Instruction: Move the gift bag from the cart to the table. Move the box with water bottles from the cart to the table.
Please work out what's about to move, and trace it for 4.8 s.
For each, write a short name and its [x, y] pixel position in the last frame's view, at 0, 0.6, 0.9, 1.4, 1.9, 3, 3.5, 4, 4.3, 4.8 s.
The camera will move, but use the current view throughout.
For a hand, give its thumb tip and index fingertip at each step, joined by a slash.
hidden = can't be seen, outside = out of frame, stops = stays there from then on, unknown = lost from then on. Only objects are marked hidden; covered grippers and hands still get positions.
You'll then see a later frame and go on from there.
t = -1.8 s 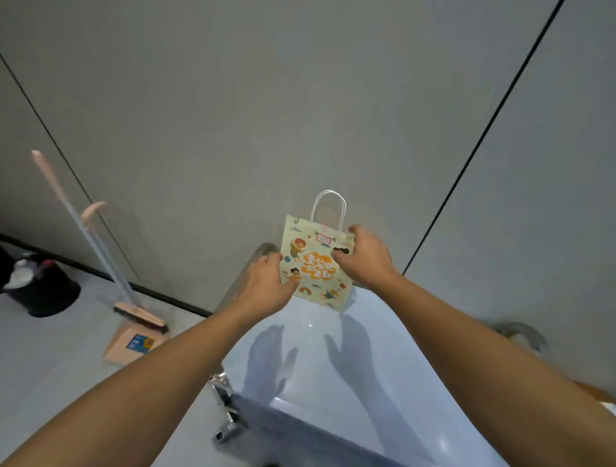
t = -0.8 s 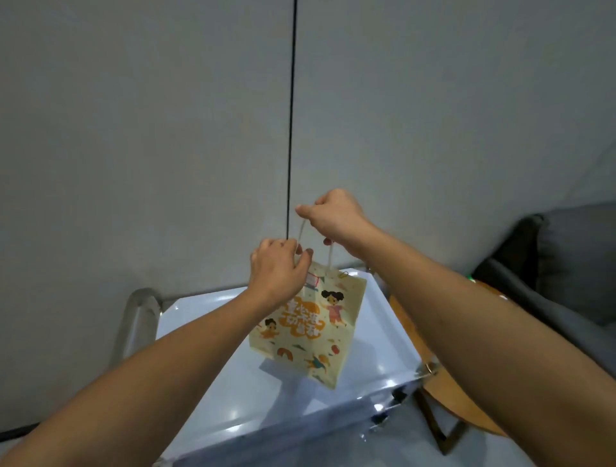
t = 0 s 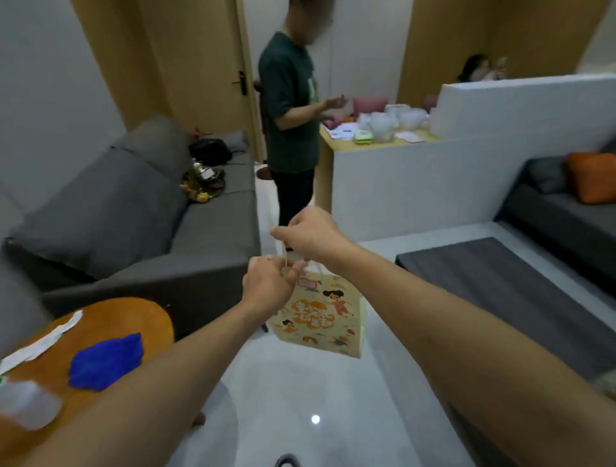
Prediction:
yellow cartoon gift bag: [320, 313] [578, 322] outside outside outside outside hidden hidden hidden hidden
left hand: [305, 258]/[298, 276] [587, 290]/[554, 304] outside outside outside outside outside outside outside outside
right hand: [272, 228]/[290, 246] [587, 248]/[599, 264] outside outside outside outside outside outside outside outside

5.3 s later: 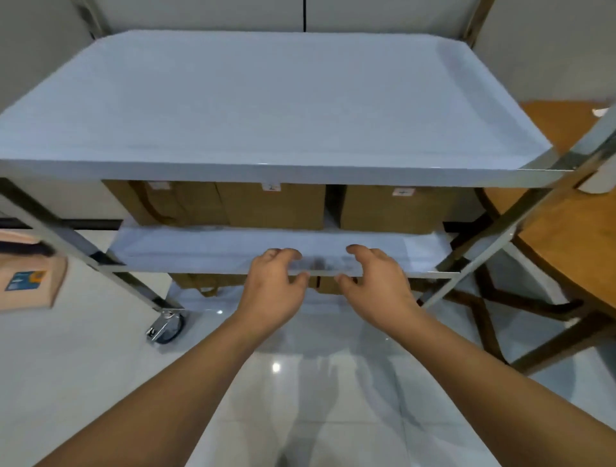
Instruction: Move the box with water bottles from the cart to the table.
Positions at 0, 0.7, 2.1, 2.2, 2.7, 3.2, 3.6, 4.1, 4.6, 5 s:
brown paper bag with water bottle: [168, 202] [168, 202] [146, 260] [131, 261] hidden hidden hidden hidden hidden hidden
left hand: [304, 271]/[299, 254] [140, 235]/[131, 226] [123, 296]/[100, 281] [121, 296]/[111, 287] outside/[114, 459] unknown
right hand: [337, 273]/[348, 245] [183, 239]/[156, 206] [169, 298]/[156, 297] [135, 288]/[136, 281] unknown

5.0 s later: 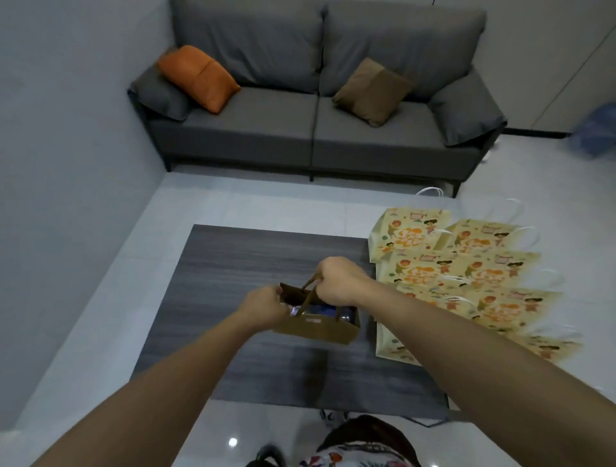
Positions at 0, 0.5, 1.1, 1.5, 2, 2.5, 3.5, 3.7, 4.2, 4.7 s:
brown paper bag with water bottle: [318, 316] [344, 249] [343, 232] [340, 233] [342, 233] [340, 228] [364, 239] [364, 239] hidden hidden
left hand: [290, 306]/[283, 294] [317, 251]/[306, 242] [317, 254]/[306, 248] [319, 247]/[309, 239] [316, 247]/[307, 241] [332, 237]/[324, 232] [607, 432]/outside outside unknown
right hand: [324, 285]/[323, 289] [344, 238]/[347, 238] [348, 216]/[348, 216] [346, 221]/[344, 220] [350, 215]/[348, 217] [346, 222]/[347, 211] [615, 438]/outside outside unknown

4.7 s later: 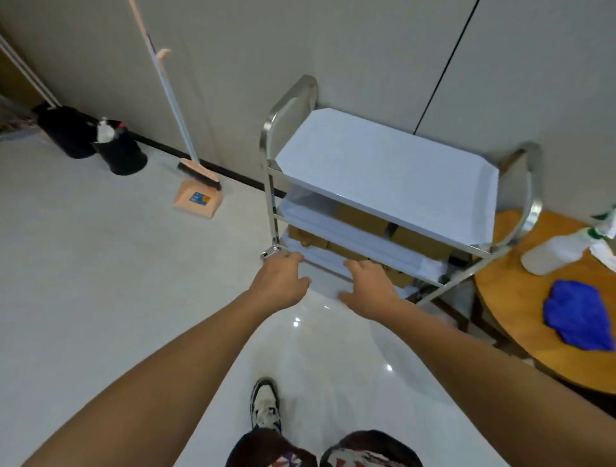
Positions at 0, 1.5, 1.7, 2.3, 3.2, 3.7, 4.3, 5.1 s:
brown paper bag with water bottle: [422, 244] [418, 240] [422, 246] [415, 255] [440, 333] outside hidden hidden
left hand: [309, 276]/[300, 257] [401, 233]/[393, 228] [409, 232]/[398, 234] [386, 252]/[389, 244] [427, 321]/[408, 313] outside unknown
right hand: [337, 291]/[347, 262] [423, 258]/[429, 243] [422, 264]/[423, 261] [397, 270]/[400, 272] [462, 323]/[466, 339] outside unknown

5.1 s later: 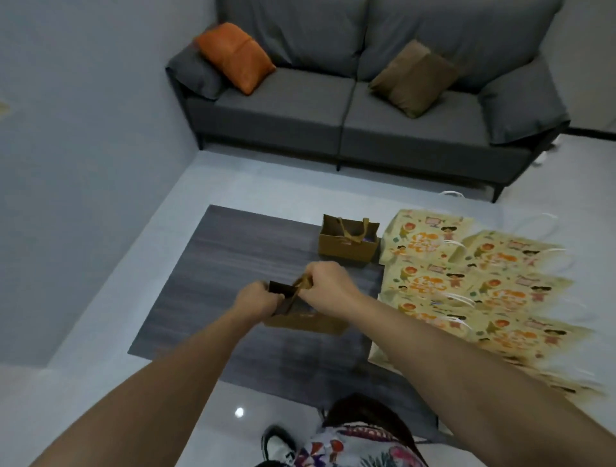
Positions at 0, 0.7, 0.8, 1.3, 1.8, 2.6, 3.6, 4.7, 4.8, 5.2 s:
brown paper bag with water bottle: [306, 310] [339, 276] [339, 275] [343, 265] stops
left hand: [280, 293]/[274, 295] [314, 261]/[304, 256] [315, 263]/[306, 257] [304, 258]/[294, 251] [224, 293]/[209, 284] unknown
right hand: [305, 289]/[306, 290] [341, 251]/[339, 250] [342, 250]/[341, 248] [334, 249]/[334, 232] [251, 287]/[243, 261] unknown

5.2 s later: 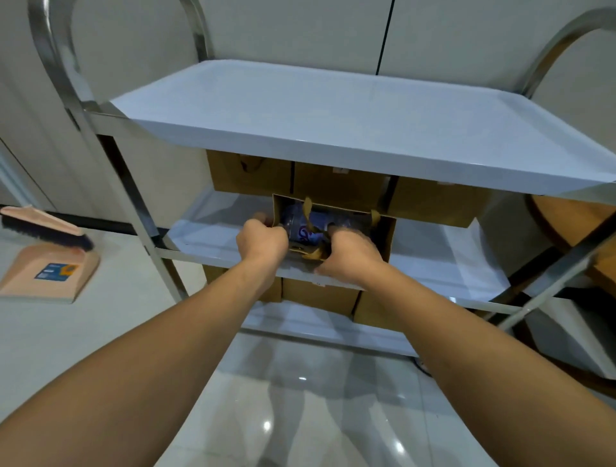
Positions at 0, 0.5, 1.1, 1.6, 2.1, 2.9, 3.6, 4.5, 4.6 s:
brown paper bag with water bottle: [332, 231] [353, 216] hidden hidden hidden hidden hidden hidden hidden
left hand: [273, 227]/[275, 220] [292, 244]/[288, 239] [492, 134]/[471, 168] unknown
right hand: [317, 269]/[322, 242] [328, 262]/[342, 268] unknown

